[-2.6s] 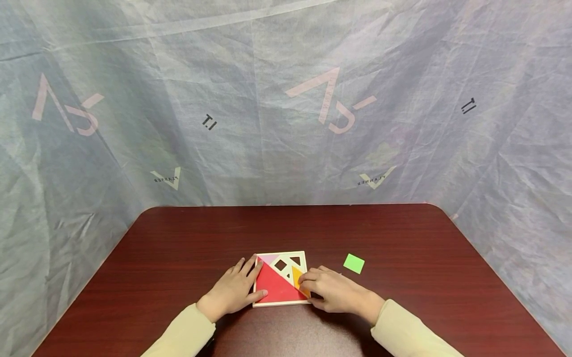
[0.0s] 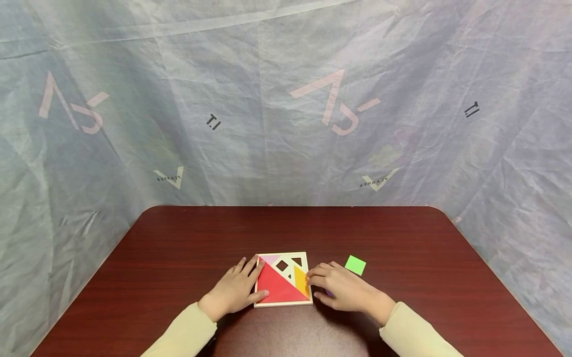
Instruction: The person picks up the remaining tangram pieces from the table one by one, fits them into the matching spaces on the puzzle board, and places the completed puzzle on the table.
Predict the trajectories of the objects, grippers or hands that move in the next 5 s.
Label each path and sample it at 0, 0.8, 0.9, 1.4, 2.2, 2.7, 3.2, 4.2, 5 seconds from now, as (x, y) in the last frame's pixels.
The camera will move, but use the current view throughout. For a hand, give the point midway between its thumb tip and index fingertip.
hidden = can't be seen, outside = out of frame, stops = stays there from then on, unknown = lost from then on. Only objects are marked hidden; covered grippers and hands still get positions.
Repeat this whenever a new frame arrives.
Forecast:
right hand: (312, 291) (337, 272) (339, 272) (350, 273) (357, 269) stops

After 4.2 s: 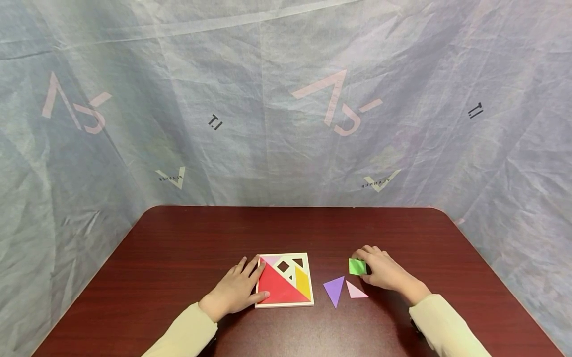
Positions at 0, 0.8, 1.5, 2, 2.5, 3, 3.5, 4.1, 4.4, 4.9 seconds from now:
green square tangram piece: (358, 267) (359, 267) (358, 269) (358, 269) (355, 266) (347, 263) (336, 263) (321, 262) (313, 262) (304, 263)
right hand: (359, 269) (360, 268) (359, 264) (359, 262) (356, 259) (348, 256) (336, 255) (324, 254) (317, 254) (307, 255)

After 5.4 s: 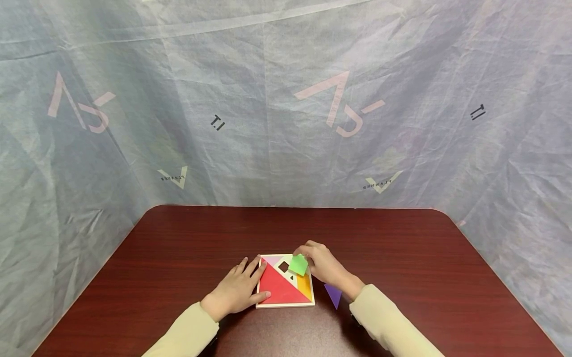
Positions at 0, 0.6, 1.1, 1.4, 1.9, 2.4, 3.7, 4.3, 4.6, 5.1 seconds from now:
green square tangram piece: (299, 265) (292, 265) (287, 266) stops
right hand: (302, 259) (296, 260) (292, 261) (291, 263) (291, 268) (290, 272) (286, 276) (286, 275) (291, 270) (309, 266)

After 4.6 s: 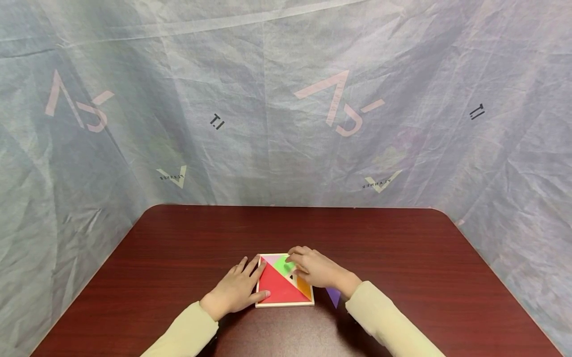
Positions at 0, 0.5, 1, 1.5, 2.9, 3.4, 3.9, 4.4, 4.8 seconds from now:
right hand: (291, 269) (309, 265) (327, 264) (341, 267) (349, 290) (352, 288) (352, 286) (356, 284) (358, 284)

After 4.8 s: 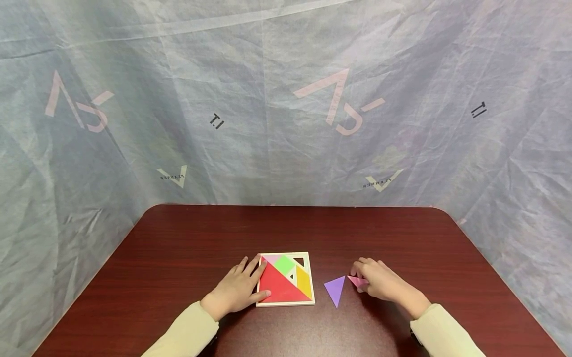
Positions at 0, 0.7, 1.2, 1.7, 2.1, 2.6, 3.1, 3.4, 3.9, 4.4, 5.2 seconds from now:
small pink triangle tangram piece: (357, 282) (358, 281) (358, 283) (358, 283) (355, 277) (349, 273) (340, 267) (334, 265) (325, 265) (317, 266) (305, 268)
right hand: (358, 284) (358, 284) (357, 277) (356, 276) (352, 271) (345, 270) (336, 264) (333, 262) (324, 263) (317, 264) (303, 268)

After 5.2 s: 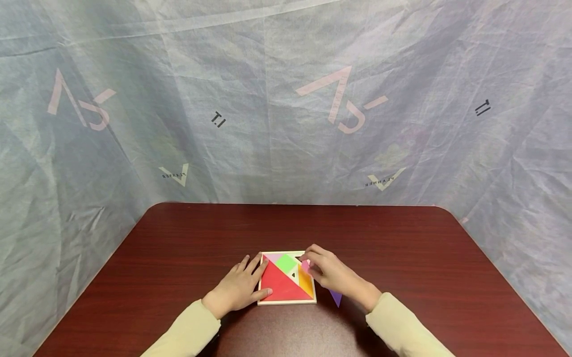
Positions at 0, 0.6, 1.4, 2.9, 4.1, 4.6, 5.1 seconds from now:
small pink triangle tangram piece: (307, 267) (299, 269) (294, 273) stops
right hand: (305, 267) (298, 269) (293, 272) (298, 278) (299, 283) (302, 277) (318, 272)

